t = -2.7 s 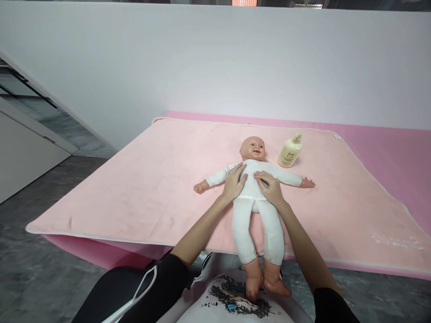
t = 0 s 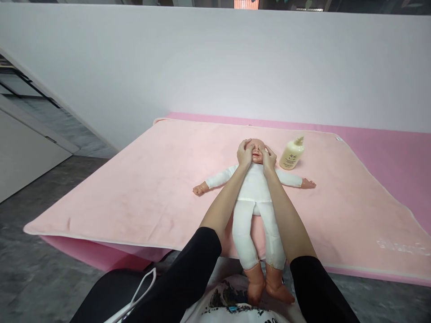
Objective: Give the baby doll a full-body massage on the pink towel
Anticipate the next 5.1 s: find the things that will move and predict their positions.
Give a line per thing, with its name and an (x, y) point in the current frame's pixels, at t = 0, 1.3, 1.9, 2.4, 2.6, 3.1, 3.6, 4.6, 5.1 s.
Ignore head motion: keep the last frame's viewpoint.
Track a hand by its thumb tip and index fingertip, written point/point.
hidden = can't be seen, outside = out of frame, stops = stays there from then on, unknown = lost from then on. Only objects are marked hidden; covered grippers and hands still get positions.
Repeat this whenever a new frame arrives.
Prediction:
left hand: (252, 145)/(252, 140) (250, 147)/(251, 140) (255, 161)/(249, 145) (252, 158)/(250, 145) (257, 162)/(250, 145) (247, 154)/(249, 145) (250, 155)/(246, 144) (278, 128)/(287, 130) (288, 128)/(295, 135)
right hand: (260, 147)/(263, 145) (264, 152)/(264, 148) (253, 163)/(263, 147) (264, 156)/(267, 148) (256, 160)/(264, 148) (263, 157)/(264, 149) (261, 158)/(263, 149) (310, 141)/(315, 125) (297, 153)/(299, 136)

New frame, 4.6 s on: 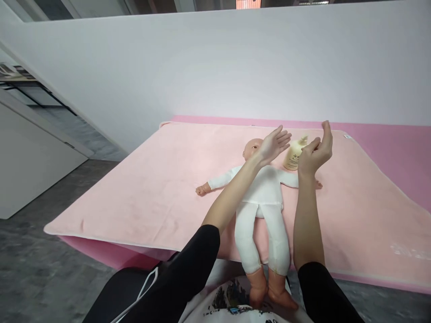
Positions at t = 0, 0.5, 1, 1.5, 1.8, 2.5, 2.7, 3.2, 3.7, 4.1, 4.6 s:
left hand: (280, 128)/(290, 130) (291, 128)/(299, 134) (266, 200)/(274, 191) (259, 189)/(262, 176) (247, 182)/(250, 172) (242, 182)/(249, 175) (253, 192)/(264, 190) (265, 189)/(265, 174) (242, 176)/(248, 167) (240, 179)/(247, 169) (258, 202)/(268, 201)
right hand: (315, 141)/(319, 124) (302, 153)/(303, 135) (335, 150)/(327, 143) (253, 196)/(243, 194) (245, 201)/(234, 195) (254, 178)/(259, 167) (266, 175)/(272, 168) (273, 188)/(274, 177) (252, 203)/(243, 191) (249, 194)/(241, 188) (268, 175)/(269, 166)

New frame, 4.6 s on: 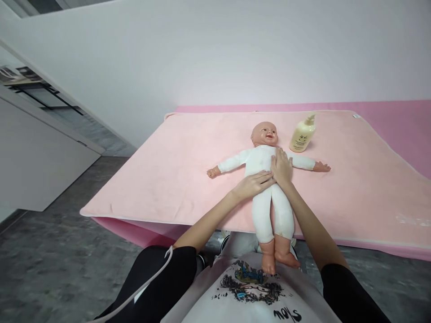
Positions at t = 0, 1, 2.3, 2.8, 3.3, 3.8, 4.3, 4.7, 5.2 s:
left hand: (265, 181)/(274, 180) (246, 160)/(252, 153) (254, 161)/(252, 150) (267, 190)/(276, 179) (265, 162)/(262, 148) (251, 160)/(251, 151) (250, 163)/(247, 153) (237, 158)/(234, 150) (225, 156)/(224, 160)
right hand: (273, 156)/(274, 149) (257, 174)/(247, 170) (252, 183)/(245, 174) (272, 160)/(278, 152) (269, 186)/(268, 172) (254, 172)/(253, 161) (275, 155)/(284, 150) (289, 158)/(295, 151) (305, 158)/(309, 160)

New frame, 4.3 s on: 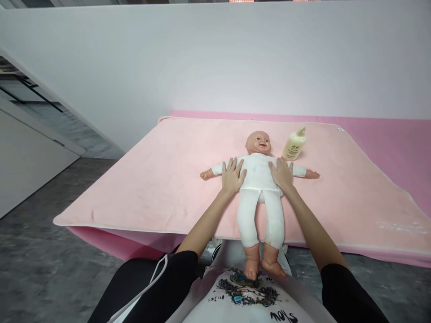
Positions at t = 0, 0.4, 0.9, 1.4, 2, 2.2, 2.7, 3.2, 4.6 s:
left hand: (245, 170)/(243, 160) (233, 165)/(230, 157) (221, 163)/(220, 166) (210, 161)/(210, 167) (205, 158)/(208, 167) (197, 158)/(203, 164) (222, 161)/(216, 158) (240, 165)/(235, 152) (230, 159)/(221, 153)
right hand: (270, 163)/(278, 158) (283, 166)/(288, 160) (297, 166)/(301, 169) (307, 166)/(307, 169) (310, 166)/(313, 167) (311, 164)/(317, 165) (288, 165)/(312, 158) unknown

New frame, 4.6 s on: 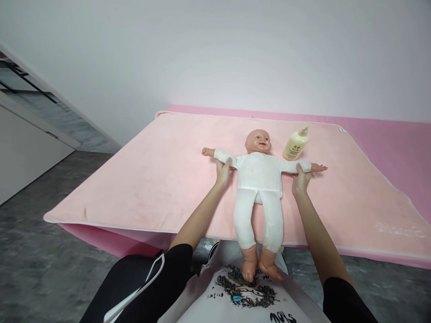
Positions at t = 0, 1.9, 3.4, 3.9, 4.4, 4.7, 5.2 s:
left hand: (229, 158)/(220, 151) (240, 165)/(241, 152) (241, 166)/(245, 154) (241, 165)/(242, 152) (227, 157)/(214, 147) (239, 167)/(247, 157) unknown

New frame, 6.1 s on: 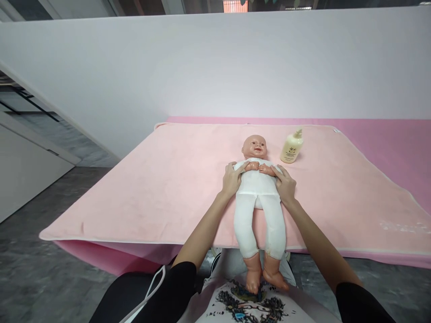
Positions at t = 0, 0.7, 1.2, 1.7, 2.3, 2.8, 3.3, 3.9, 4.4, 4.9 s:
baby doll in white outfit: (258, 189) (257, 188) (258, 192) (258, 194) (258, 185) (258, 186) (257, 196) (257, 199) (257, 193) (259, 191)
left hand: (239, 173)/(245, 162) (228, 166)/(227, 161) (236, 165)/(237, 165) (238, 170)/(236, 169) (239, 174)/(237, 172) (240, 177)/(242, 171) (236, 167)/(236, 166) (233, 181)/(237, 173) (237, 178)/(238, 179) (238, 171)/(238, 171)
right hand: (279, 177)/(271, 167) (290, 169)/(305, 160) (281, 169)/(281, 159) (278, 169)/(278, 166) (286, 175)/(283, 172) (283, 175)/(283, 167) unknown

